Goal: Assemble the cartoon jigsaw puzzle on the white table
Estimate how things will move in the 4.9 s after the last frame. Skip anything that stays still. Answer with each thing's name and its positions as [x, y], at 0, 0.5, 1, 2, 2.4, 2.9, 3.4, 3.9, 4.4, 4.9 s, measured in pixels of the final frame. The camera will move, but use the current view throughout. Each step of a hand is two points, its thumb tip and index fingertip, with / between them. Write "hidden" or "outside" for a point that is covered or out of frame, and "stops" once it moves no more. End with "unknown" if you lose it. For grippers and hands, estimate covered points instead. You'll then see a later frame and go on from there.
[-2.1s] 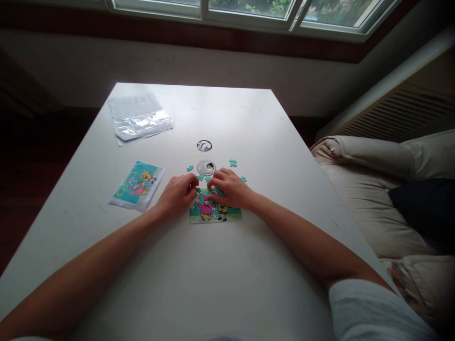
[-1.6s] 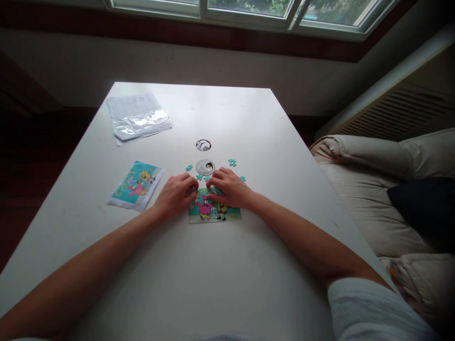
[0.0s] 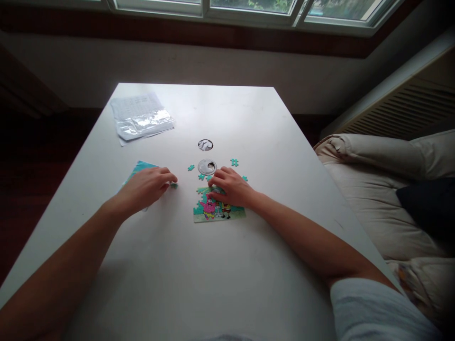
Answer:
teal corner puzzle piece: [174, 185] [178, 186] [182, 188] [194, 195] [194, 193] hidden hidden hidden hidden [191, 192]
left hand: [170, 184]/[177, 184] [184, 187]/[176, 193] [183, 190]/[181, 188] [190, 197]/[191, 195] [192, 196]/[194, 193] [191, 199]/[188, 198] [183, 194]/[184, 194] [174, 208]/[175, 205] [177, 208]/[177, 211] [191, 191]/[190, 194]

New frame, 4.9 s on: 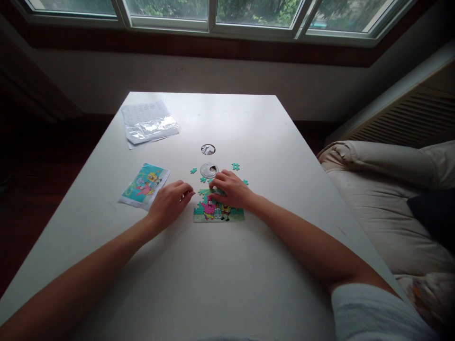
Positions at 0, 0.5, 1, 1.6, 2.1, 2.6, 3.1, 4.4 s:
teal puzzle piece: [236, 165] [236, 165] [236, 165] [236, 165] [236, 165] [235, 164] [237, 166] [206, 187]
left hand: [192, 192]/[192, 195] [196, 189]/[193, 194] [193, 189]/[193, 192] [196, 196]/[201, 196] [194, 199]/[200, 197] [196, 196]/[204, 192] [192, 189]/[198, 189] [201, 191]/[203, 192]
right hand: [209, 197]/[212, 190] [209, 196]/[211, 190] [209, 196]/[211, 190] [209, 196]/[211, 190] [216, 187]/[218, 186] [239, 167]/[235, 165] [238, 167]/[238, 167] [209, 190]/[211, 183]

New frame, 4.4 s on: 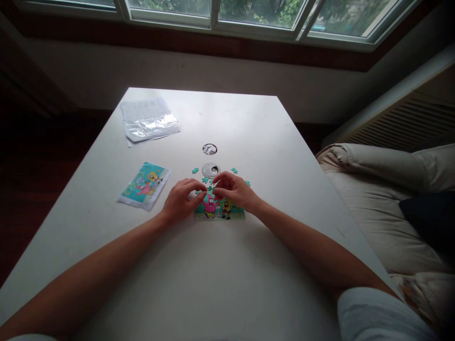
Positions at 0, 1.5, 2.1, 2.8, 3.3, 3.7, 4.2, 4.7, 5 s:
left hand: [205, 193]/[206, 193] [199, 186]/[201, 185] [202, 189]/[203, 185] [202, 189]/[205, 185] [203, 193]/[206, 190] [203, 194]/[206, 191] [202, 195]/[206, 193] [198, 190]/[202, 190] [200, 196]/[203, 196]
right hand: [213, 192]/[214, 185] [213, 193]/[210, 193] stops

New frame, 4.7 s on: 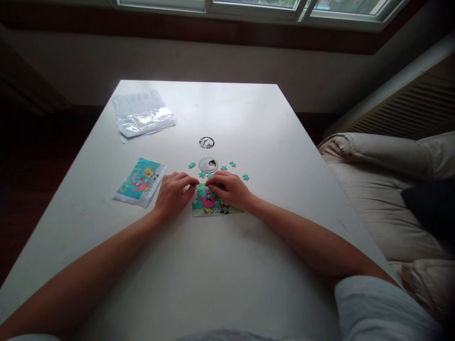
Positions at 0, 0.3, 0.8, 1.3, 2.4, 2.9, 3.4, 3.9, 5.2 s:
teal puzzle piece: [245, 177] [245, 177] [246, 176] [246, 176] [236, 163] [235, 166] [235, 166] [236, 166] [237, 163]
left hand: [194, 185]/[199, 185] [197, 191]/[200, 191] [197, 197]/[204, 195] [199, 197]/[204, 198] [200, 195]/[204, 194] [206, 210]/[219, 200] [209, 215]/[220, 209] [209, 210]/[217, 206] [198, 188]/[201, 189]
right hand: [211, 186]/[206, 187] [211, 186]/[207, 188] [231, 163]/[226, 164] [248, 180]/[248, 175] [233, 165]/[231, 165] [230, 167]/[230, 166] [230, 168]/[231, 167] [244, 160]/[237, 160] [236, 165]/[234, 163]

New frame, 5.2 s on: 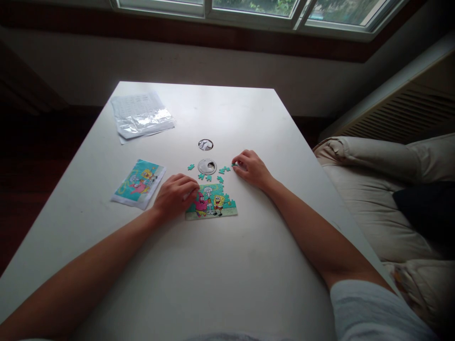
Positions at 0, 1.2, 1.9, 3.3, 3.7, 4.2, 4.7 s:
left hand: [197, 190]/[200, 191] [184, 177]/[187, 185] [187, 177]/[190, 185] [186, 178]/[189, 180] stops
right hand: [235, 167]/[233, 165] [230, 171]/[228, 170] [231, 172]/[230, 170] [233, 172]/[228, 171] [238, 168]/[233, 168] [226, 172]/[221, 169] [225, 174]/[222, 171]

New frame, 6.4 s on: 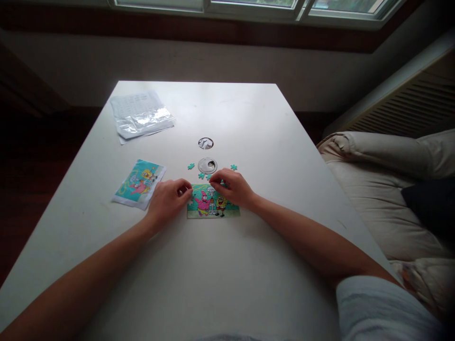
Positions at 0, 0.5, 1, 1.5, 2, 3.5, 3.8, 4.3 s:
left hand: [191, 190]/[191, 192] [191, 193]/[192, 193] [185, 187]/[189, 187] [186, 196]/[189, 198] [182, 188]/[185, 189] [185, 183]/[189, 184] stops
right hand: [214, 184]/[212, 185] [215, 185]/[211, 186] [214, 186]/[211, 187] [216, 181]/[214, 183] [218, 179]/[216, 180] [219, 177]/[213, 174] [217, 180]/[214, 180] [220, 177]/[216, 176]

